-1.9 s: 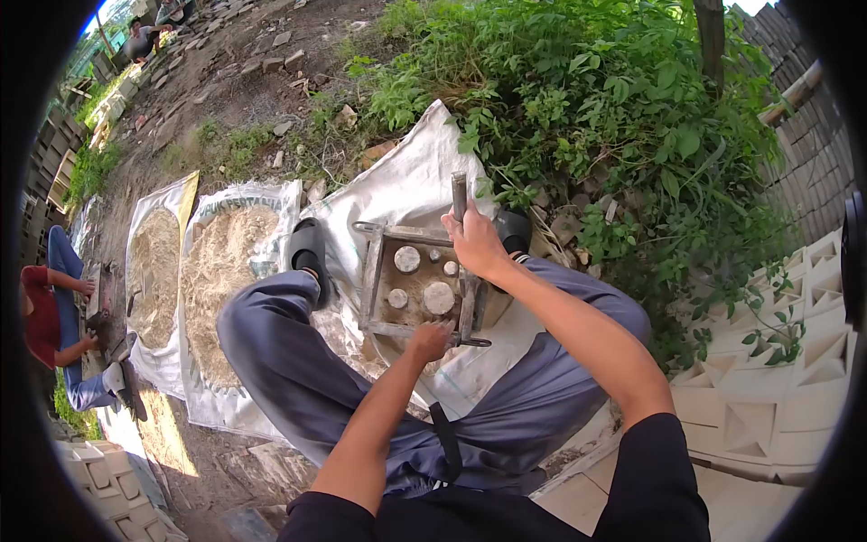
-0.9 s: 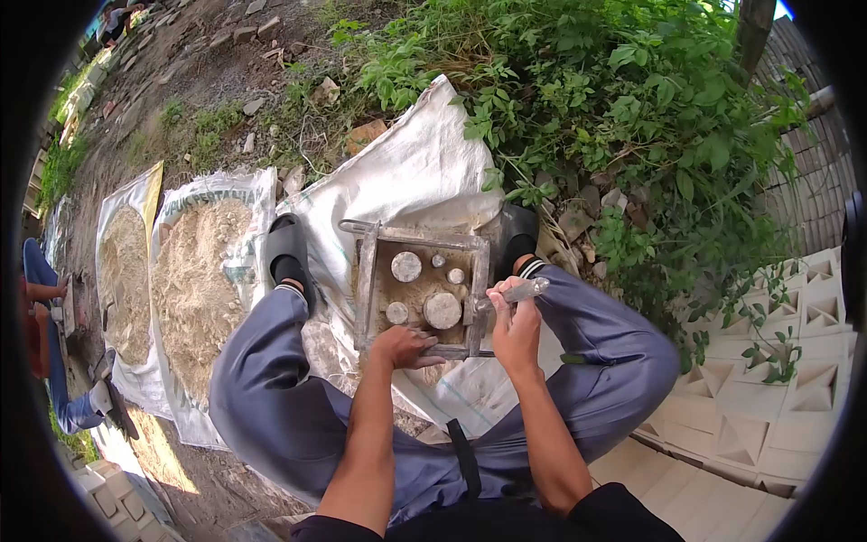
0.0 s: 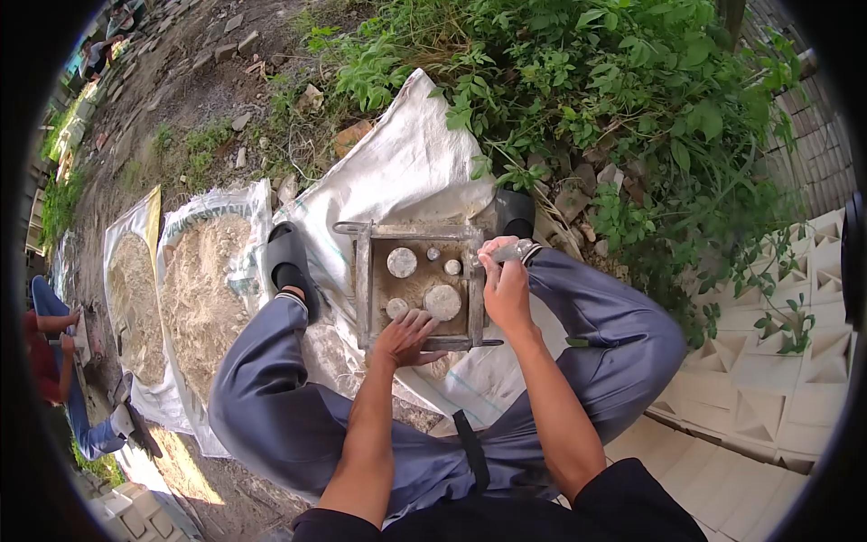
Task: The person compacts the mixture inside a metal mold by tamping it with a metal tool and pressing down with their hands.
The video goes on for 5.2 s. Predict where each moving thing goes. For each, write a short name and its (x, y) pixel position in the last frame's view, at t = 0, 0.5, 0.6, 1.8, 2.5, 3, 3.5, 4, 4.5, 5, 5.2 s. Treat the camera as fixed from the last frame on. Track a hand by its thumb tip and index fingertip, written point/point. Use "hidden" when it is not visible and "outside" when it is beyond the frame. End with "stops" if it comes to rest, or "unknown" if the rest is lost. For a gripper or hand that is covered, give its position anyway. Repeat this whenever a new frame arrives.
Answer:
metal tamping tool: (503, 256) (498, 288) (500, 282) (497, 325) (485, 295) (496, 231) (509, 265) (517, 273) (503, 267) (517, 252) (502, 262)
left hand: (440, 360)/(434, 326) (444, 355)/(443, 300) stops
right hand: (492, 252)/(495, 248) (485, 289)/(489, 286) (489, 287)/(492, 284) (485, 326)/(486, 321) (472, 288)/(476, 286) (493, 228)/(497, 223) (498, 262)/(501, 260) (506, 268)/(511, 265) (493, 263)/(496, 258) (523, 244)/(532, 224) (501, 259)/(506, 249)

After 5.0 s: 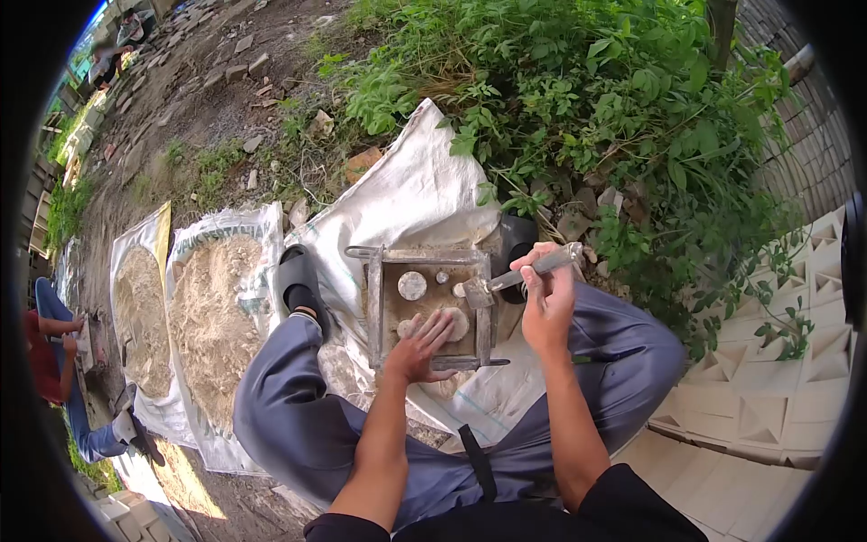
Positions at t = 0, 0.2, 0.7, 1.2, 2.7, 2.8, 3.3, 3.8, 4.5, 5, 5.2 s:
metal tamping tool: (523, 274) (510, 284) (484, 302) (473, 287) (477, 306) (484, 314) (500, 303) (494, 296) (450, 296) (465, 268) (473, 265)
right hand: (529, 266)/(537, 248) (509, 280)/(513, 271) (480, 295)/(479, 297) (467, 278)/(467, 276) (484, 276)/(477, 304) (499, 288)/(487, 313) (517, 269)/(499, 297) (499, 262)/(486, 290) (436, 264)/(448, 297) (453, 234)/(468, 268) (468, 228)/(476, 262)

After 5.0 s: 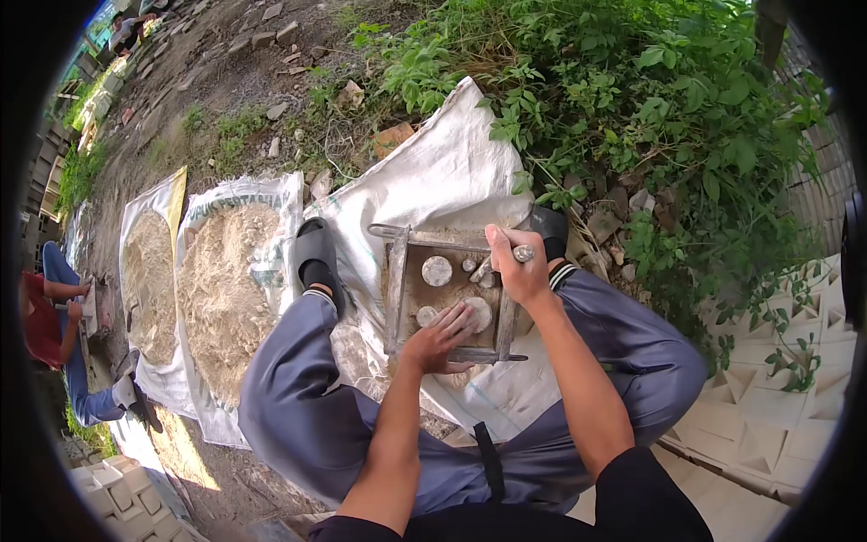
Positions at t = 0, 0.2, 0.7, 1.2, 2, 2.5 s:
metal tamping tool: (503, 262) (511, 260) (523, 251) (508, 234) (493, 234) (460, 228)
right hand: (493, 224)/(506, 261) (510, 218)/(514, 256) (525, 208)/(534, 246) (502, 197)/(501, 226) (481, 195)/(474, 220) (452, 189)/(448, 214)

